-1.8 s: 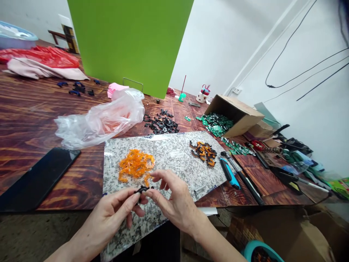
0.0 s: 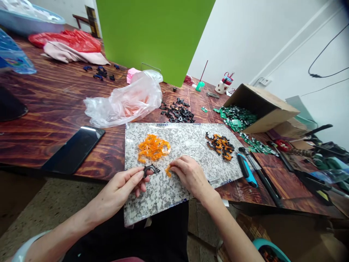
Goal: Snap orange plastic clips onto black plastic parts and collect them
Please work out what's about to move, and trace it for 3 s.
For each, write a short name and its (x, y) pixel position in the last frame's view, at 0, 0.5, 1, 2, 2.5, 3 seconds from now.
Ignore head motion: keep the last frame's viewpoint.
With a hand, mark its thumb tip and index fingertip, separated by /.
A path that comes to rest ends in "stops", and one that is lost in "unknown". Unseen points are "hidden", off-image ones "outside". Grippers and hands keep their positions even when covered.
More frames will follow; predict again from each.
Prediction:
black plastic part: (151, 170) (156, 174) (156, 177) (156, 184) (158, 187) (162, 187)
orange plastic clip: (168, 171) (157, 178) (156, 180) (156, 187) (158, 188) (161, 189)
left hand: (148, 172)/(152, 178) (154, 178)/(156, 187) (153, 183)/(158, 191) (154, 191)/(159, 193) (154, 191)/(156, 202) (154, 192)/(163, 192)
right hand: (172, 167)/(170, 168) (165, 176)/(161, 175) (166, 179)/(161, 179) (158, 188)/(156, 185) (160, 190)/(159, 192) (160, 195)/(162, 185)

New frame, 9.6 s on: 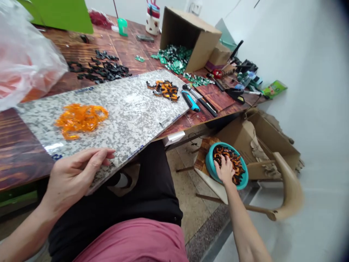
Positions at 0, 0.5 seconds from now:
right hand: (217, 162)/(221, 156) (213, 179)/(216, 173)

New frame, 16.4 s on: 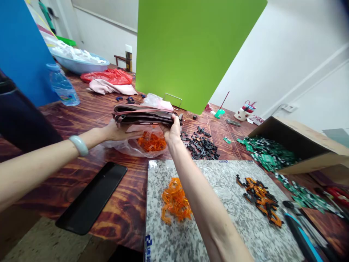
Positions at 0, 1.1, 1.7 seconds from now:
maroon leather purse: (144, 116) hidden (156, 133)
left hand: (140, 134)/(141, 121) (116, 134)/(118, 132) (141, 187)/(139, 168)

